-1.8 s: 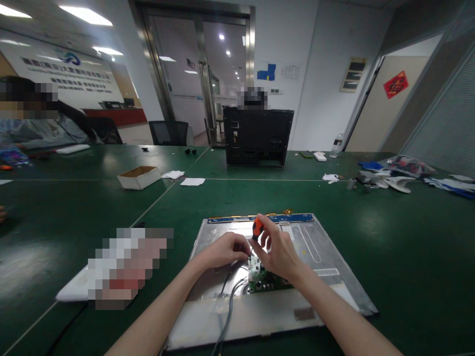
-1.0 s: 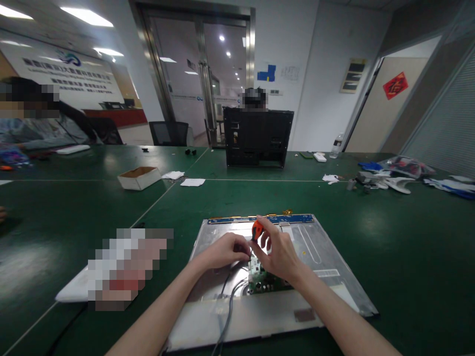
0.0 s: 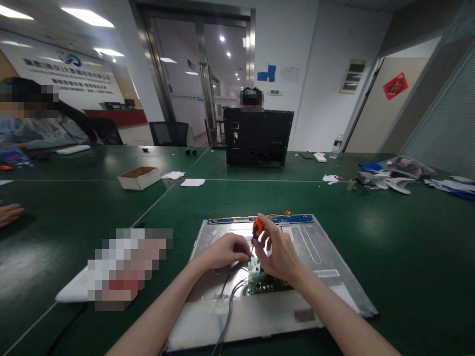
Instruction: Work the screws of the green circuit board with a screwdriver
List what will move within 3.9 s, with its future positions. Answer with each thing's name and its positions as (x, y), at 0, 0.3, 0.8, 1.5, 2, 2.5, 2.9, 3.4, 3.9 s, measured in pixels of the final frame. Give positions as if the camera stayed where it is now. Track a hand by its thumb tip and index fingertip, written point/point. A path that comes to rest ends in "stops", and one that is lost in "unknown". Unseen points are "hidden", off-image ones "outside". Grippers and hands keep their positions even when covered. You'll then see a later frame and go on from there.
right hand: (257, 242)/(258, 215) (254, 242)/(258, 218) (257, 242)/(259, 216) (258, 242)/(259, 215) (256, 242)/(258, 217) (254, 242)/(259, 217) (257, 242)/(257, 216) (255, 243)/(257, 219) (244, 228)/(249, 221)

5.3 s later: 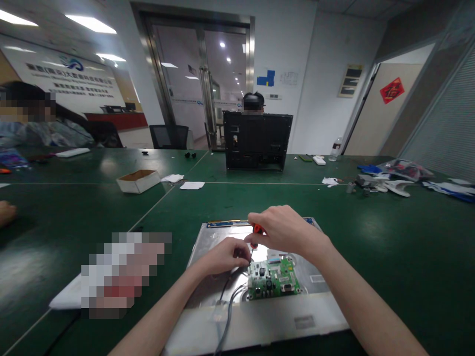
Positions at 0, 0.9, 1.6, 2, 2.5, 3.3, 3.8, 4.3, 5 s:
left hand: (246, 267)/(250, 266) (245, 266)/(248, 266) (243, 262)/(247, 262) (238, 244)/(242, 239) (245, 252)/(248, 251) (241, 247)/(245, 248) (239, 247)/(247, 244) (240, 246)/(246, 246) (243, 246)/(251, 248)
right hand: (248, 237)/(256, 231) (259, 237)/(255, 229) (253, 234)/(255, 229) (252, 233)/(255, 230) (254, 234)/(254, 229) (255, 233)/(254, 228) (253, 232)/(254, 228) stops

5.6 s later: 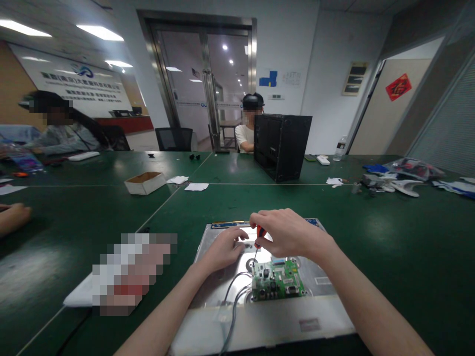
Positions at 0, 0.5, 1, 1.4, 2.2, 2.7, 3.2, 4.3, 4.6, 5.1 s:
left hand: (241, 246)/(247, 244) (246, 263)/(252, 265) (247, 265)/(253, 267) stops

